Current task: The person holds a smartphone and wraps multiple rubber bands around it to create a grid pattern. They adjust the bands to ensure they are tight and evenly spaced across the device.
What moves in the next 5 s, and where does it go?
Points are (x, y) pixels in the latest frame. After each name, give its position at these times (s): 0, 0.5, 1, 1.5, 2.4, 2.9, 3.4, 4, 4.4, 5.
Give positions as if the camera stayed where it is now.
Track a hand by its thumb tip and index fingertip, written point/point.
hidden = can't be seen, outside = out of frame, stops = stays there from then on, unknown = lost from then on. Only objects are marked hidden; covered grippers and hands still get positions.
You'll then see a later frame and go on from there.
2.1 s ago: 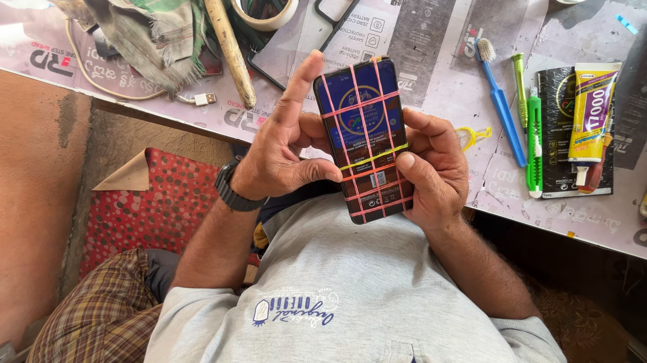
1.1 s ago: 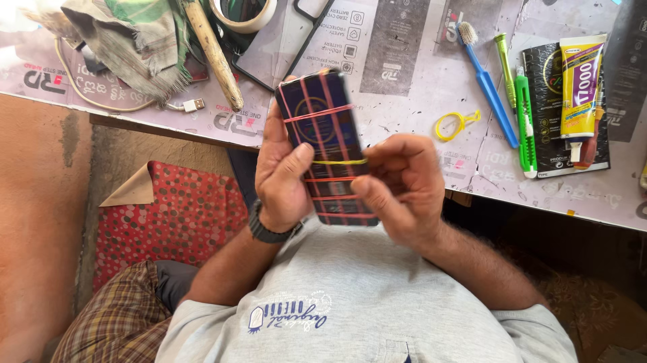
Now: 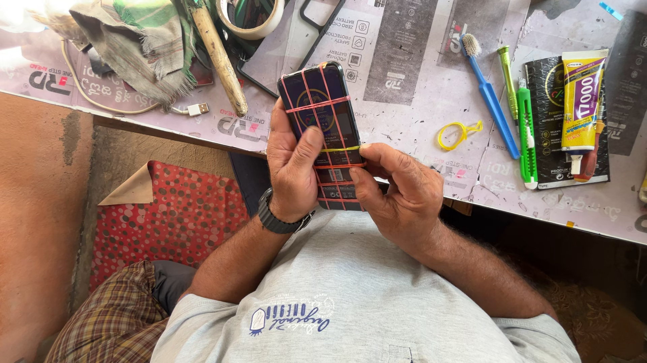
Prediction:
smartphone wrapped in rubber bands: (326, 138) (333, 148) (339, 146) (338, 144) (342, 152) (342, 146) (342, 145) (346, 143) (347, 141) (349, 140)
left hand: (313, 129)/(302, 87) (316, 135)/(312, 87) (327, 130)/(309, 97) (328, 124)/(309, 98) (329, 128)/(319, 99) (331, 126)/(314, 100) (332, 123)/(310, 98) (335, 119)/(313, 96) (334, 119)/(313, 107) (339, 119)/(316, 107)
right hand: (356, 171)/(366, 148) (350, 180)/(367, 146) (357, 175)/(376, 110) (353, 172)/(373, 111) (350, 182)/(384, 128) (354, 179)/(376, 128) (355, 175)/(377, 130) (358, 168)/(381, 133) (360, 167)/(382, 132) (366, 165)/(388, 127)

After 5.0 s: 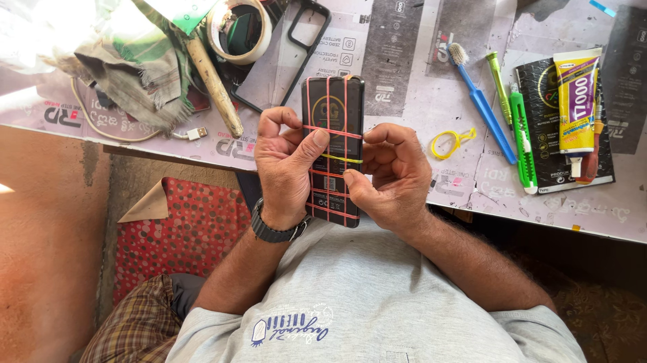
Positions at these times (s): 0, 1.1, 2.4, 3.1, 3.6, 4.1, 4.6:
smartphone wrapped in rubber bands: (333, 150) (333, 157) (343, 138) (353, 133) (349, 134) (335, 139) (326, 149)
left hand: (319, 131)/(297, 121) (315, 150)/(305, 125) (311, 150)/(298, 126) (326, 160)/(315, 151) (297, 145)/(319, 106) (294, 123)/(321, 101) (293, 132)/(318, 109)
right hand: (352, 174)/(369, 135) (338, 182)/(358, 146) (372, 151)/(386, 123) (396, 141)/(398, 119) (390, 144)/(395, 121) (370, 160)/(382, 128) (351, 174)/(365, 145)

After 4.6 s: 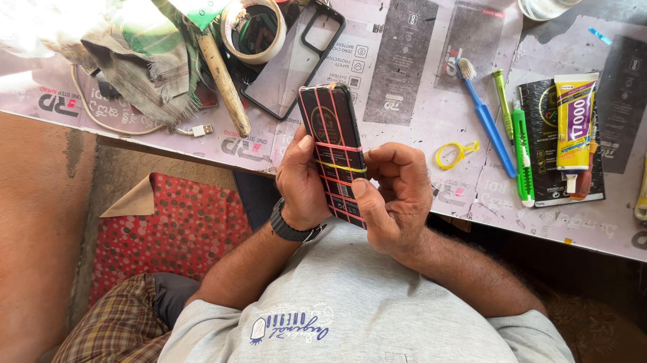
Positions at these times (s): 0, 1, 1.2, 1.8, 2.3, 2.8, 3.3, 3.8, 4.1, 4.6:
smartphone wrapped in rubber bands: (337, 156) (362, 141) (369, 129) (387, 143) (392, 136) (378, 128) (401, 142) (407, 148) (406, 141) (376, 188)
round yellow rubber band: (449, 154) (449, 154) (449, 154) (447, 141) (418, 147) (458, 119) (463, 122) stops
twisted yellow rubber band: (470, 148) hidden hidden (462, 157) (409, 136) (469, 154) (469, 155) (425, 152) (424, 164) (462, 175)
left hand: (304, 138)/(329, 118) (371, 136)/(367, 99) (382, 128)/(367, 69) (407, 150)/(409, 140) (411, 137)/(416, 132) (396, 131)/(398, 124) (418, 158)/(418, 145) (421, 159)/(424, 149) (417, 149)/(421, 139) (383, 171)/(389, 111)
right hand: (361, 181)/(377, 154) (454, 152)/(460, 145) (447, 147)/(456, 148) (445, 131)/(463, 121) (429, 138)/(434, 118) (457, 120)/(457, 114) (467, 155)/(472, 150) (427, 162)/(431, 156) (438, 166)/(431, 167) (455, 175)/(444, 158)

